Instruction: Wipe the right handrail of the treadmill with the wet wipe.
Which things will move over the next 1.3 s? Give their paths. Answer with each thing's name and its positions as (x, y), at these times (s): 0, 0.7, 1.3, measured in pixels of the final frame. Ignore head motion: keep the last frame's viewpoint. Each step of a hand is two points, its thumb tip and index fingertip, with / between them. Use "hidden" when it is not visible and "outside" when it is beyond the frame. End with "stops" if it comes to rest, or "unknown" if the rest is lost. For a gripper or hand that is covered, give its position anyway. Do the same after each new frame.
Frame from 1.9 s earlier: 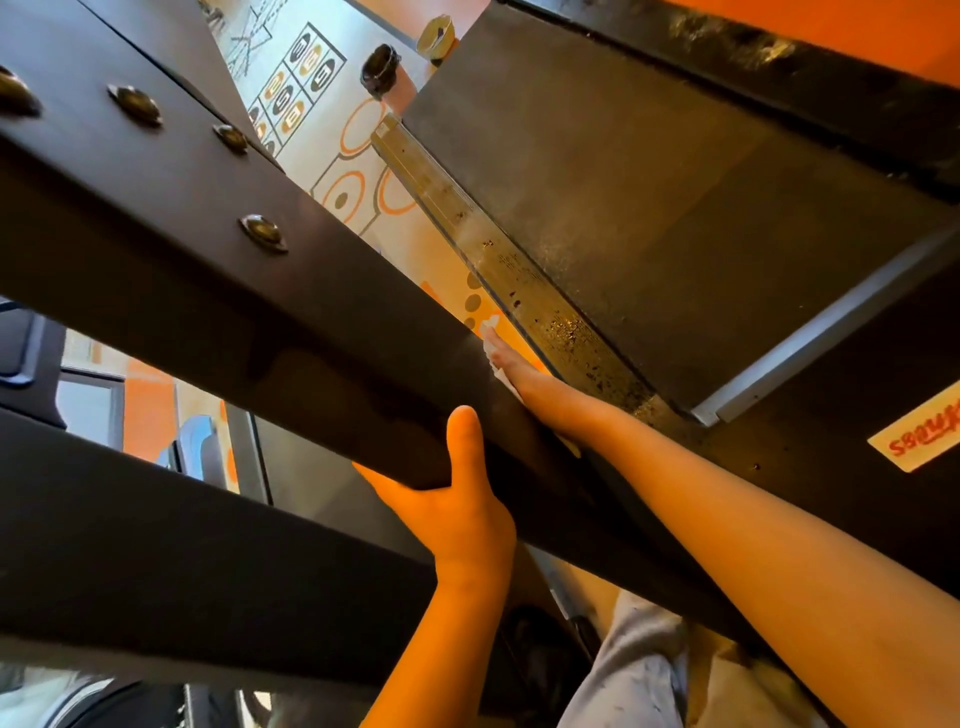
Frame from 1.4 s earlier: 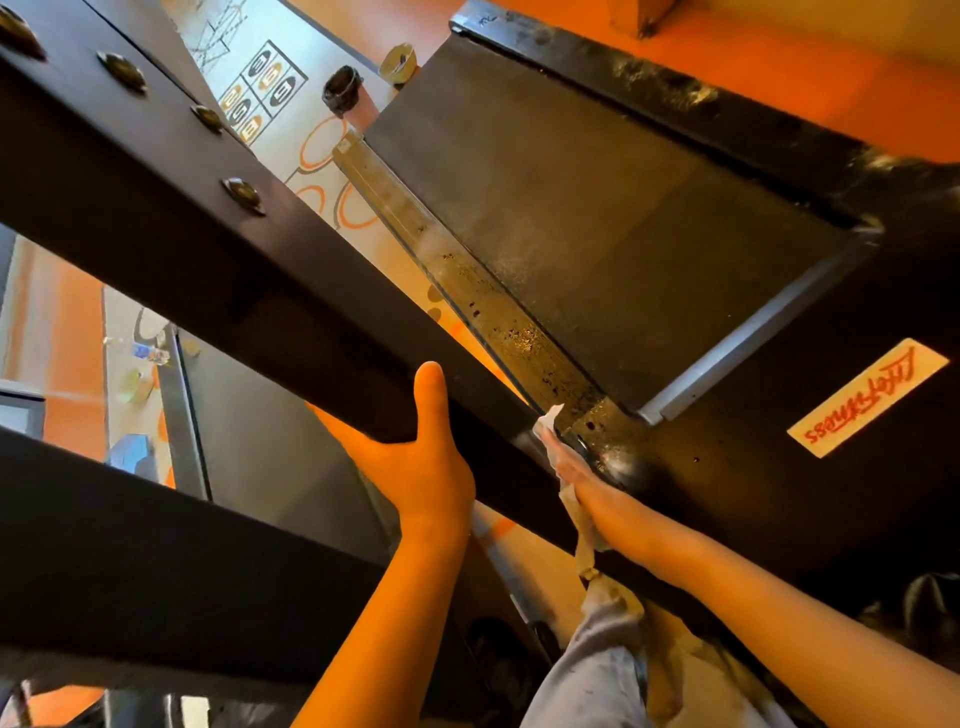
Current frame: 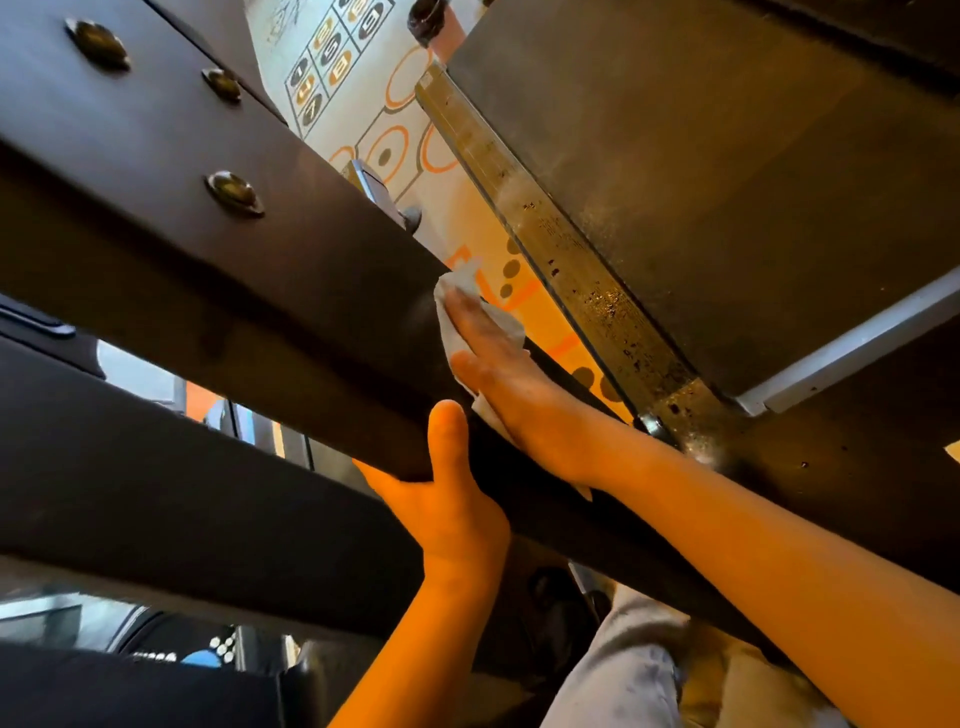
white wet wipe: (477, 333) (515, 352) (631, 483)
left hand: (465, 397)/(382, 378) (482, 425)/(375, 401) (549, 455)/(443, 427)
right hand: (449, 349)/(448, 279) (492, 361)/(482, 306) (625, 505)/(602, 442)

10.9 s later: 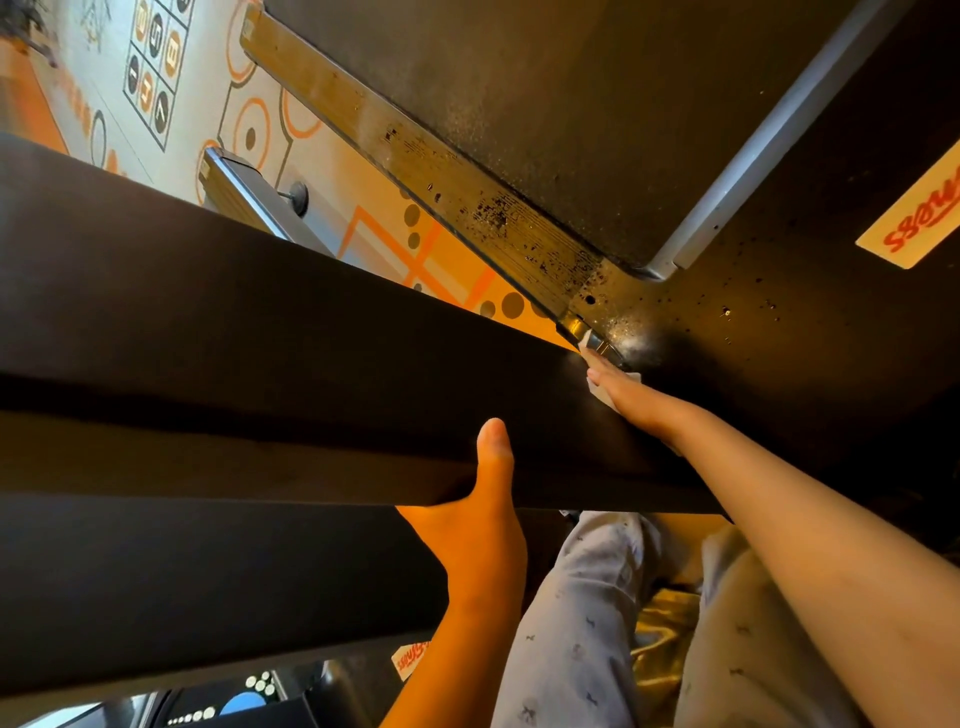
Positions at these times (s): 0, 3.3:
white wet wipe: (603, 375) (571, 378)
right hand: (595, 374)/(585, 349) (553, 369)/(540, 338)

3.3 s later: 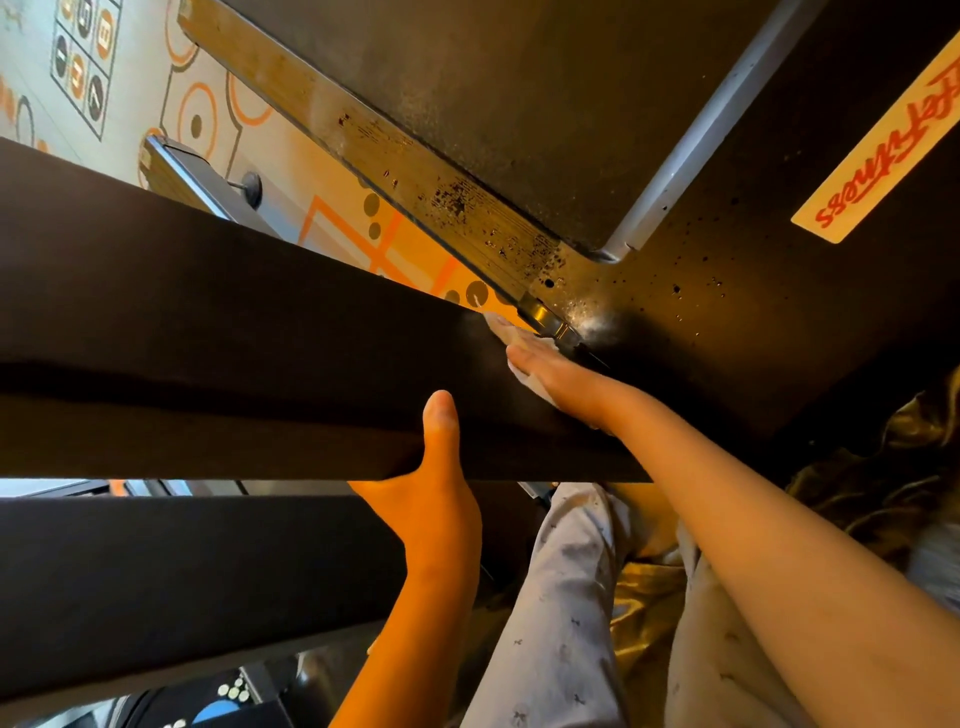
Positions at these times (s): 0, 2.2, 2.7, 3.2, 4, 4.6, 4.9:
white wet wipe: (526, 357) hidden hidden (673, 460) (681, 447) (545, 450) (567, 456)

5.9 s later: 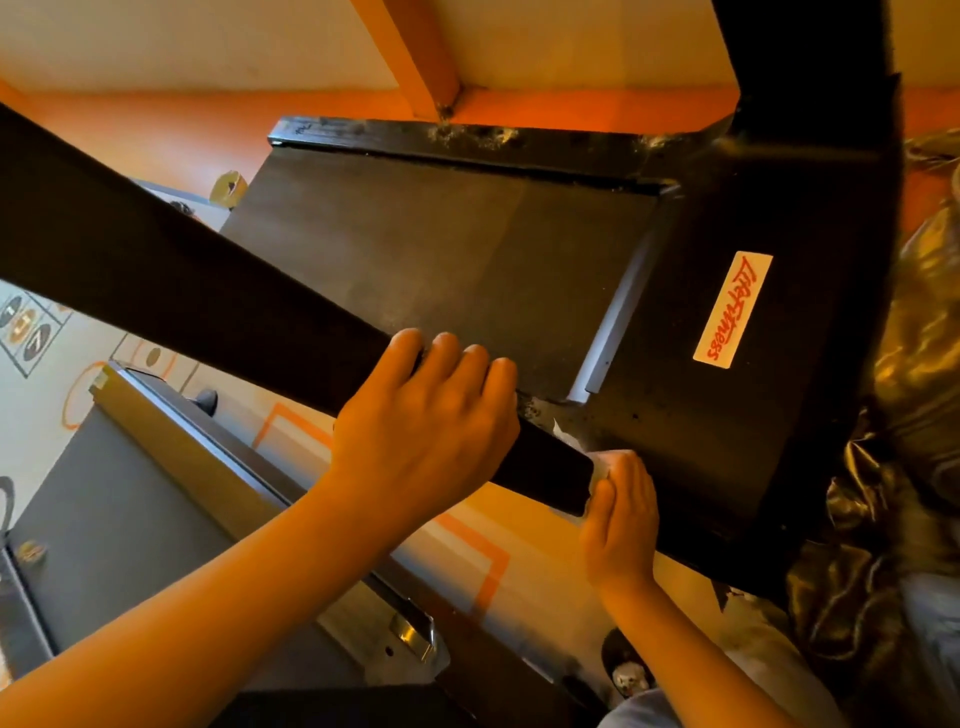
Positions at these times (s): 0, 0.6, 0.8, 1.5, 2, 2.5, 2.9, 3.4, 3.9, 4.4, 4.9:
white wet wipe: (597, 464) (474, 401) (538, 432) (570, 448) (322, 331) (301, 338) outside outside outside outside hidden
left hand: (503, 371)/(461, 389) (450, 348)/(398, 342) (452, 333)/(404, 337) (452, 325)/(417, 331) (205, 171)/(185, 173) (156, 170)/(89, 69) outside outside outside outside outside
right hand: (612, 466)/(591, 471) (488, 400)/(473, 402) (559, 433)/(538, 442) (591, 450)/(563, 455) (326, 288)/(322, 301) (302, 282)/(269, 280) outside outside outside unknown

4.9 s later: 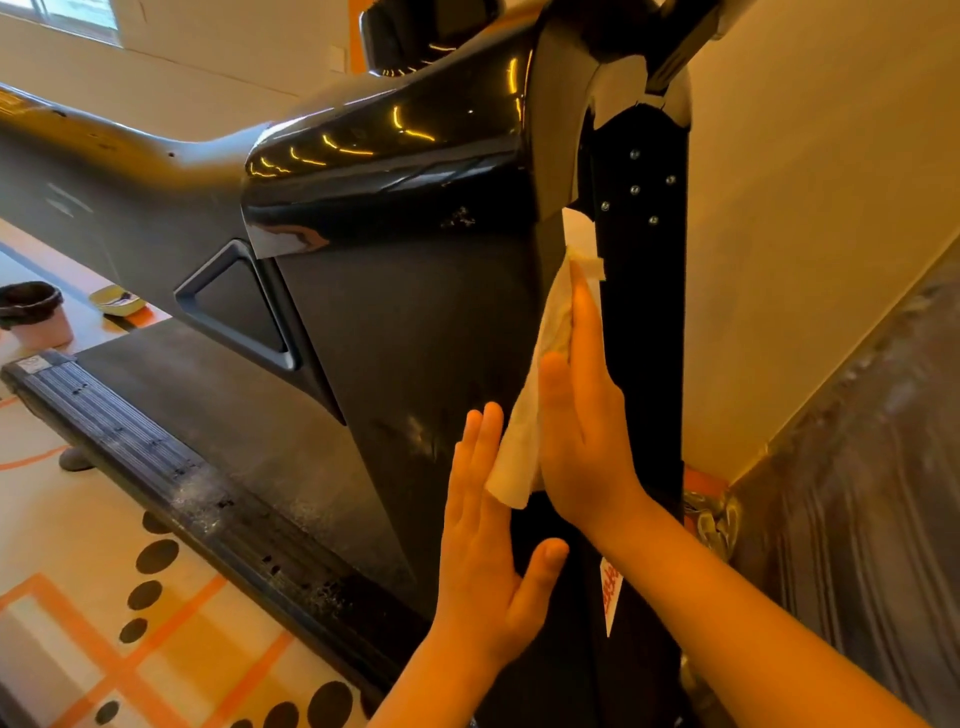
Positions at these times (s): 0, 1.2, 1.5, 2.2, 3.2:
white wet wipe: (543, 368) (494, 312) (531, 447) (541, 374) (510, 233)
left hand: (561, 514)/(497, 407) (579, 523)/(513, 405) (548, 509)/(493, 411) (477, 364)/(486, 359) (436, 165)/(409, 141)
right hand: (542, 353)/(566, 262) (503, 242)/(531, 196) (535, 411)/(558, 332) (540, 374)/(572, 306) (556, 144)/(604, 93)

